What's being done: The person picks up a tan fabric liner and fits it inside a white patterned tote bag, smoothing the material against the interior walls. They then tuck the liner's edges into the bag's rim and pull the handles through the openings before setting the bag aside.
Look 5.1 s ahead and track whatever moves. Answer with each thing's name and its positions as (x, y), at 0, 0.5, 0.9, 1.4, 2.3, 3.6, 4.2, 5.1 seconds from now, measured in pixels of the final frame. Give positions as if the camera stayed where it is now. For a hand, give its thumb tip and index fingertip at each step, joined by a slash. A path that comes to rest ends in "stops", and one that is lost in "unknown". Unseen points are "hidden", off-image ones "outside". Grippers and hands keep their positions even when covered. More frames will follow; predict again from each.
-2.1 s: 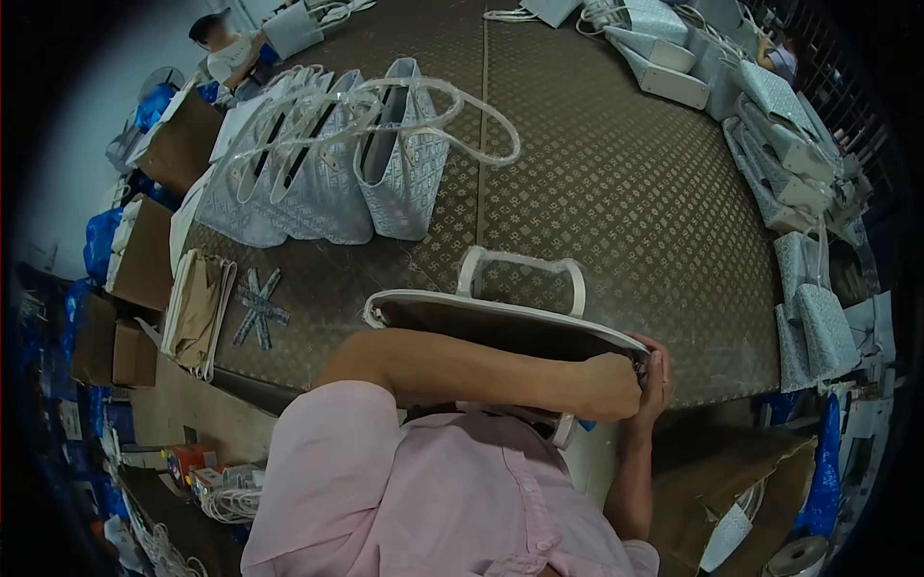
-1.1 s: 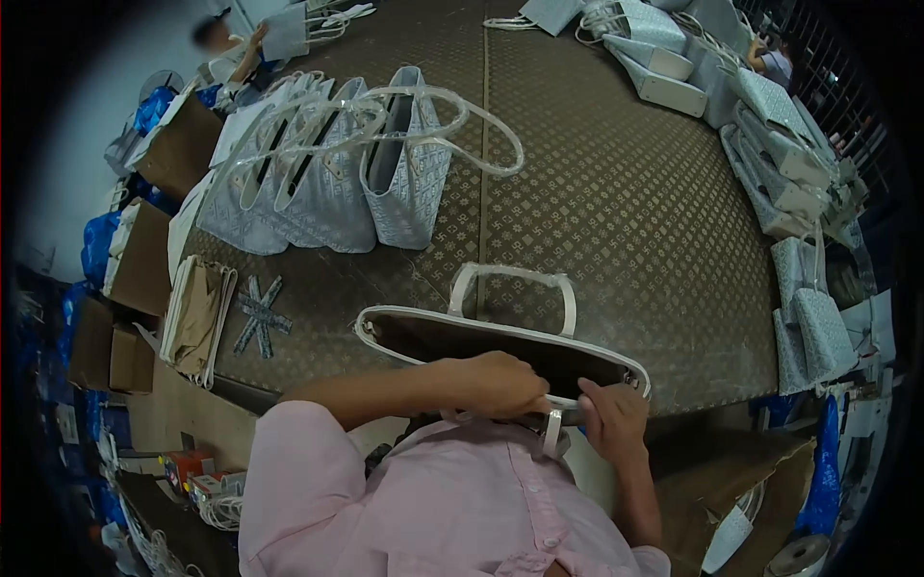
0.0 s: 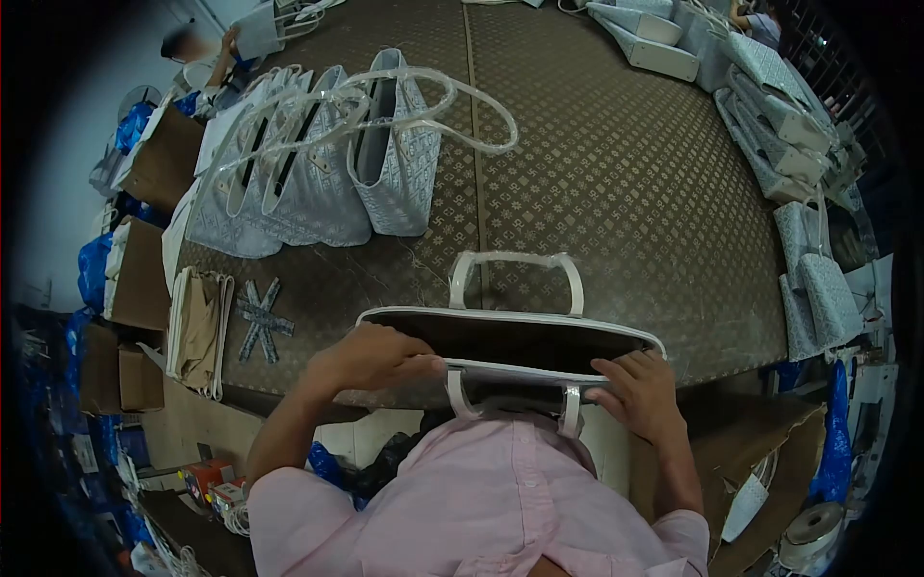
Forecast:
white patterned tote bag: (511, 351) (511, 348) (507, 339) (499, 344) (500, 351) (519, 342) (532, 319) (632, 361)
left hand: (435, 368)/(425, 360) (435, 355)/(410, 351) (409, 306)/(397, 331) (371, 316)/(367, 285) (373, 318)/(391, 307) (363, 306)/(418, 299) (378, 265)/(427, 275) (532, 421)/(505, 323)
right hand: (589, 392)/(601, 366) (591, 373)/(608, 361) (612, 339)/(615, 351) (648, 341)/(672, 309) (668, 339)/(646, 319) (669, 321)/(636, 306) (695, 424)/(672, 380) (700, 450)/(702, 410)

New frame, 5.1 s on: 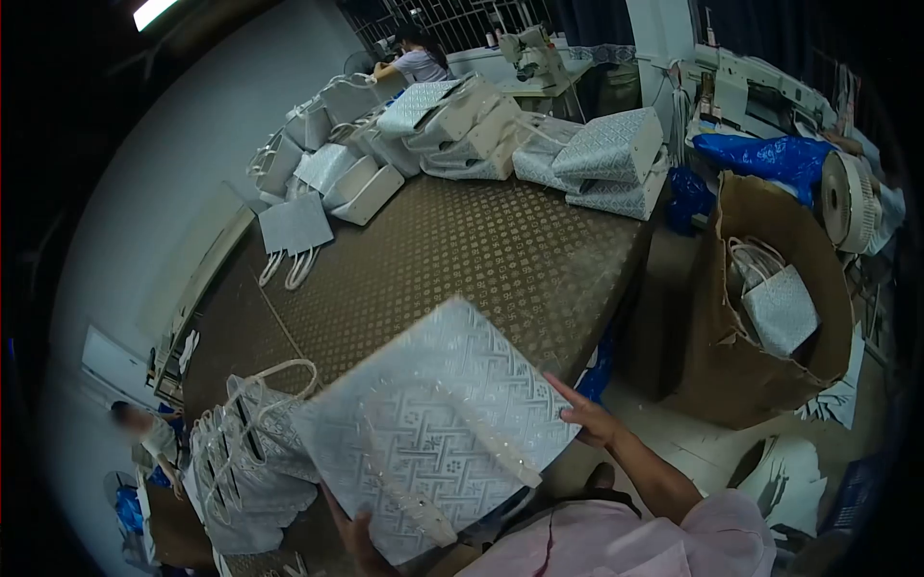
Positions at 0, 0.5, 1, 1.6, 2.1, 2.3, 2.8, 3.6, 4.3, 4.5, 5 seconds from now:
white patterned tote bag: (437, 426) (541, 329) (582, 192) (550, 88) (562, 118) (556, 121) (550, 131) stops
left hand: (363, 511)/(331, 476) (437, 376)/(461, 357) (489, 247)/(511, 246) (539, 115)/(543, 122) (543, 138)/(539, 151) (556, 139)/(538, 141) (511, 275)/(493, 284) (551, 445)/(543, 439) outside outside outside
right hand: (554, 412)/(542, 384) (658, 322)/(642, 315) (707, 193)/(701, 184) (605, 57)/(604, 59) (596, 98)/(599, 99) (596, 110)/(595, 106) (581, 110)/(579, 117) (545, 467)/(524, 467) outside outside outside

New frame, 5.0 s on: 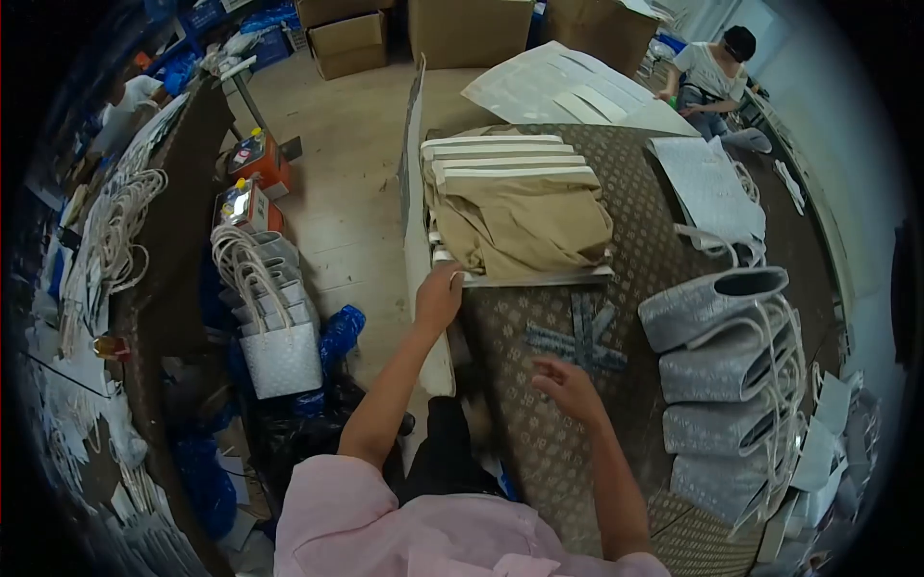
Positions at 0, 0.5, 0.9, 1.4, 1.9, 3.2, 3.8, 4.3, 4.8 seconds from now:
white patterned tote bag: (726, 488) (726, 488) (726, 488) (726, 488) (726, 488) (726, 488) (748, 478) (733, 453) (624, 573)
tan fabric liner: (520, 221) (523, 213) (532, 192) (797, 159) (750, 432) outside outside outside hidden
left hand: (462, 277)/(457, 268) (478, 247)/(479, 232) (488, 218)/(484, 207) (495, 218)/(490, 192) (682, 363)/(692, 341) (714, 543)/(722, 533) (737, 546)/(750, 530) (738, 515)/(742, 507) outside/(692, 575)
right hand: (533, 376)/(532, 355) (511, 215)/(511, 203) (541, 183)/(541, 179) (863, 139)/(855, 139) (837, 439)/(832, 417) outside outside outside unknown

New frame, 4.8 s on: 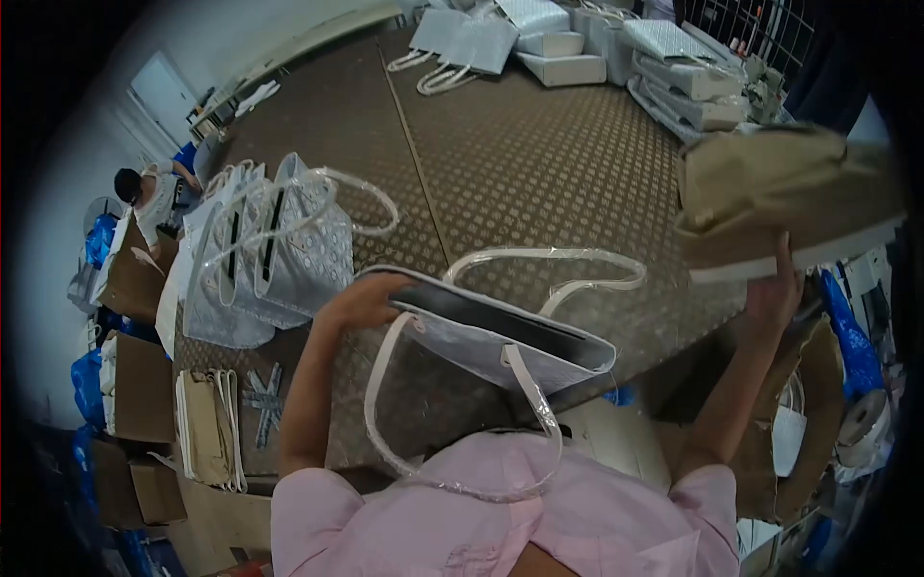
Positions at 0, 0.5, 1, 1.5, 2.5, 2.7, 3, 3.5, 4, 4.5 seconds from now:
white patterned tote bag: (491, 339) (511, 378) (474, 380) (537, 390) (484, 348) (485, 351) (467, 351) (484, 349) (487, 351) (479, 358)
tan fabric liner: (787, 199) (438, 209) (473, 236) (462, 333) (441, 320) (430, 322) (423, 331) (433, 344) (417, 350) (444, 367)
left hand: (412, 323)/(419, 290) (403, 357)/(417, 308) (365, 363)/(389, 338) (411, 332)/(418, 300) (444, 353)/(444, 359) (429, 356)/(422, 355) (413, 350)/(407, 345) (391, 343)/(378, 312) (397, 342)/(389, 319) (392, 348)/(387, 324)
right hand: (779, 244)/(786, 226) (556, 233)/(546, 222) (528, 217)/(527, 211) (492, 308)/(497, 293) (511, 337)/(509, 331) (497, 346)/(490, 333) (464, 338)/(478, 323) (427, 354)/(423, 312) (402, 366)/(395, 308) (425, 349)/(411, 323)

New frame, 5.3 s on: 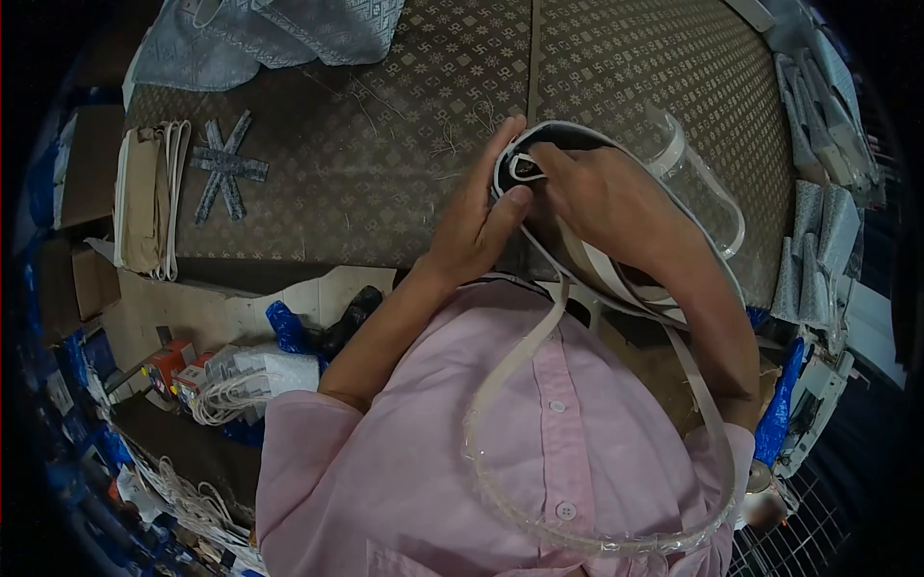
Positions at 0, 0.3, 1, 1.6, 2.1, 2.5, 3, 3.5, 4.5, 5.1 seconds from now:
white patterned tote bag: (614, 228) (617, 228) (592, 191) (595, 173) (625, 208) (631, 230) (631, 241) (630, 245) (596, 133) (678, 136)
tan fabric liner: (577, 242) (582, 242) (545, 219) (536, 211) (547, 227) (585, 241) (584, 244) (573, 232) (588, 127) (671, 140)
left hand: (523, 187)/(507, 121) (526, 191)/(517, 130) (511, 189)/(504, 139) (506, 176)/(510, 138) (513, 180)/(517, 153) (503, 163)/(509, 153) (504, 166)/(515, 156) (507, 167)/(515, 152) (408, 110)/(404, 121) (593, 256)/(614, 233)
right hand: (549, 186)/(551, 167) (551, 187)/(549, 162) (536, 198)/(543, 179) (527, 196)/(540, 182) (537, 198)/(547, 190) (567, 222)/(563, 207) (562, 198)/(552, 219) (565, 189)/(573, 182) (814, 203)/(811, 184) (691, 219)/(695, 201)

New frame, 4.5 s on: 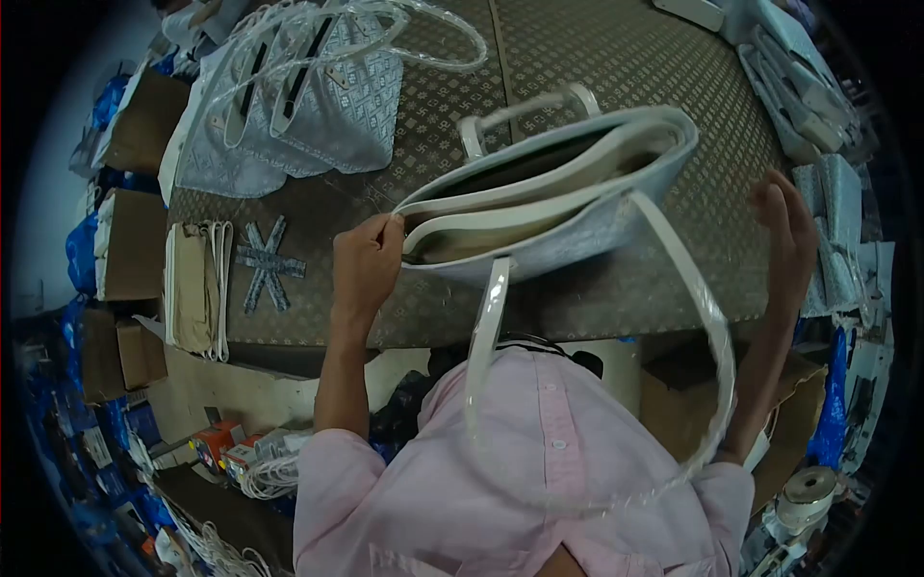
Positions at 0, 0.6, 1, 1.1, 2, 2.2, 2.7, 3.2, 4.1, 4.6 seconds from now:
white patterned tote bag: (549, 202) (601, 184) (595, 189) (595, 188) (591, 191) (590, 189) (594, 181) (600, 160) (599, 249) (586, 254)
tan fabric liner: (541, 199) (603, 190) (602, 194) (597, 192) (594, 193) (592, 191) (591, 183) (598, 153) (592, 192) (574, 223)
left hand: (398, 217)/(398, 226) (559, 306)/(569, 283) (544, 310)/(552, 288) (536, 301)/(546, 271) (548, 295)/(537, 273) (553, 294)/(539, 275) (565, 296)/(542, 280) (563, 306)/(565, 275) (532, 163)/(501, 126) (493, 161)/(494, 138)
right hand: (768, 186)/(765, 169) (635, 252)/(633, 235) (591, 266)/(599, 250) (593, 276)/(601, 252) (592, 284)/(609, 261) (590, 283)/(608, 258) (591, 282)/(608, 255) (674, 187)/(681, 164) (584, 196)/(584, 158) (529, 197)/(554, 200)

